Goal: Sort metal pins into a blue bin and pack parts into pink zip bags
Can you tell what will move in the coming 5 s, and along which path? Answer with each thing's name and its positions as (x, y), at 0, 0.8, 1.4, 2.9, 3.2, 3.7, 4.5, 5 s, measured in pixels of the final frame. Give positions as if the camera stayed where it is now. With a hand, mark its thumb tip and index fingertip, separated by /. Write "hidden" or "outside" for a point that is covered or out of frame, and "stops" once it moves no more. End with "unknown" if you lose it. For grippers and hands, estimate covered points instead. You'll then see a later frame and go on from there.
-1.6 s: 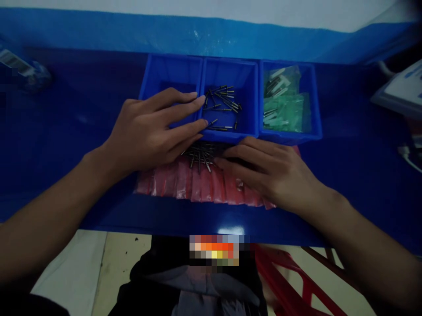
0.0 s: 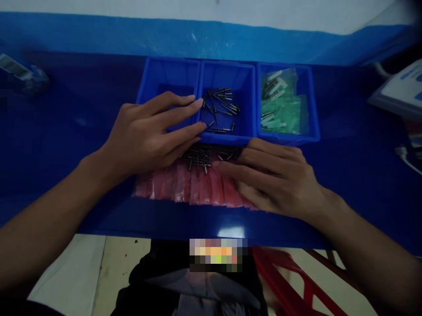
right hand: (233, 177)/(220, 168) (234, 182)/(217, 175) (231, 176)/(214, 170) (234, 172)/(221, 166) (235, 168)/(227, 165) (253, 150)/(241, 131) (230, 172)/(217, 166) (226, 175)/(224, 176)

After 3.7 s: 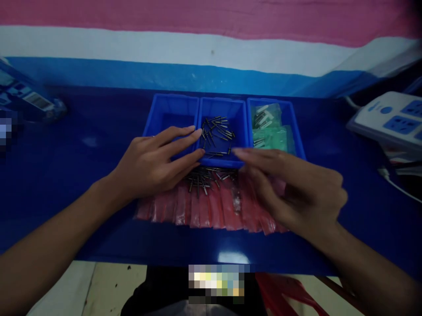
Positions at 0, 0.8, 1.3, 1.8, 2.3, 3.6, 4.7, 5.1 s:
left hand: (193, 165)/(204, 153) (193, 164)/(206, 154) (194, 166)/(207, 154) (194, 167)/(208, 155) (195, 169)/(209, 157) (165, 119)/(175, 110) (194, 159)/(202, 147) (193, 159)/(201, 146)
right hand: (248, 176)/(236, 161) (228, 195)/(217, 189) (225, 198)/(224, 198) (223, 191)/(216, 187) (236, 185)/(231, 181) (253, 182)/(235, 167) (247, 182)/(241, 178) (231, 195)/(218, 188)

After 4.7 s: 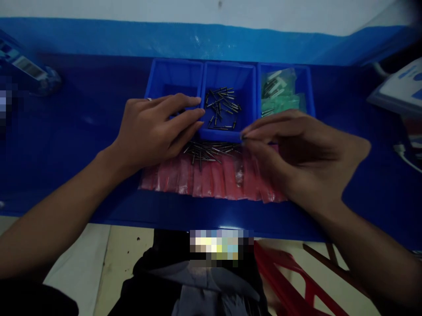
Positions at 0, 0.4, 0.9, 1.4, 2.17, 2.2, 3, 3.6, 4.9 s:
right hand: (251, 146)/(246, 140) (233, 166)/(220, 160) (241, 158)/(230, 152) (265, 132)/(275, 79) (239, 161)/(231, 161) (240, 159)/(234, 159) (236, 165)/(222, 160) (253, 145)/(243, 139) (239, 156)/(241, 154)

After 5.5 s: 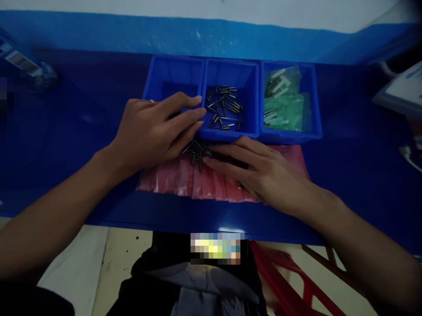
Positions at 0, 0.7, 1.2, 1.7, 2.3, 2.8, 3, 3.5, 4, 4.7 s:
left hand: (194, 128)/(205, 116) (194, 128)/(207, 114) (200, 138)/(207, 113) (201, 136)/(207, 113) (196, 136)/(207, 121) (208, 129)/(204, 122) (203, 133)/(207, 119) (193, 139)/(205, 118) stops
right hand: (228, 174)/(208, 161) (241, 157)/(240, 151) (231, 171)/(216, 167) (235, 162)/(228, 156) (231, 172)/(210, 164) (226, 169)/(213, 160) (240, 148)/(237, 133) (246, 154)/(231, 153) (249, 152)/(247, 151) (221, 173)/(205, 161)

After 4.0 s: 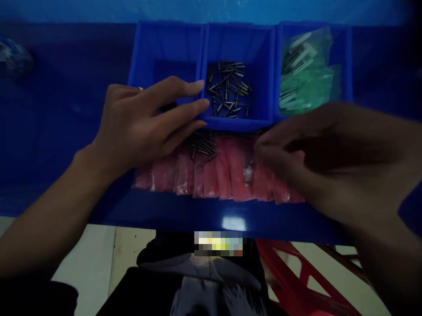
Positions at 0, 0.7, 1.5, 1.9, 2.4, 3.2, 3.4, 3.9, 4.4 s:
right hand: (263, 145)/(260, 145) (226, 168)/(207, 155) (266, 144)/(244, 125) (219, 171)/(203, 163) (244, 156)/(243, 141) (234, 167)/(215, 157) (236, 169)/(224, 163) (275, 138)/(263, 124) (232, 170)/(207, 156)

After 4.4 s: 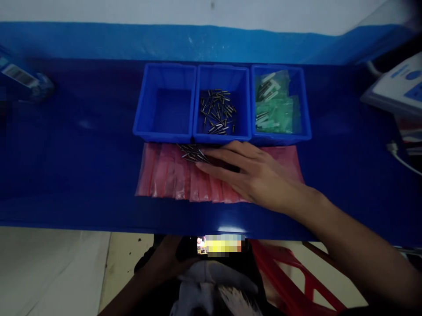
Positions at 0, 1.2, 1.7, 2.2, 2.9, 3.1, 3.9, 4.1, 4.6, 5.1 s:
right hand: (222, 176)/(202, 165) (253, 139)/(247, 118) (218, 182)/(196, 172) (218, 175)/(205, 168) (244, 159)/(226, 153) (220, 169)/(200, 160) (246, 136)/(235, 129) (234, 150)/(221, 145) (227, 161)/(215, 156) (242, 145)/(237, 133)

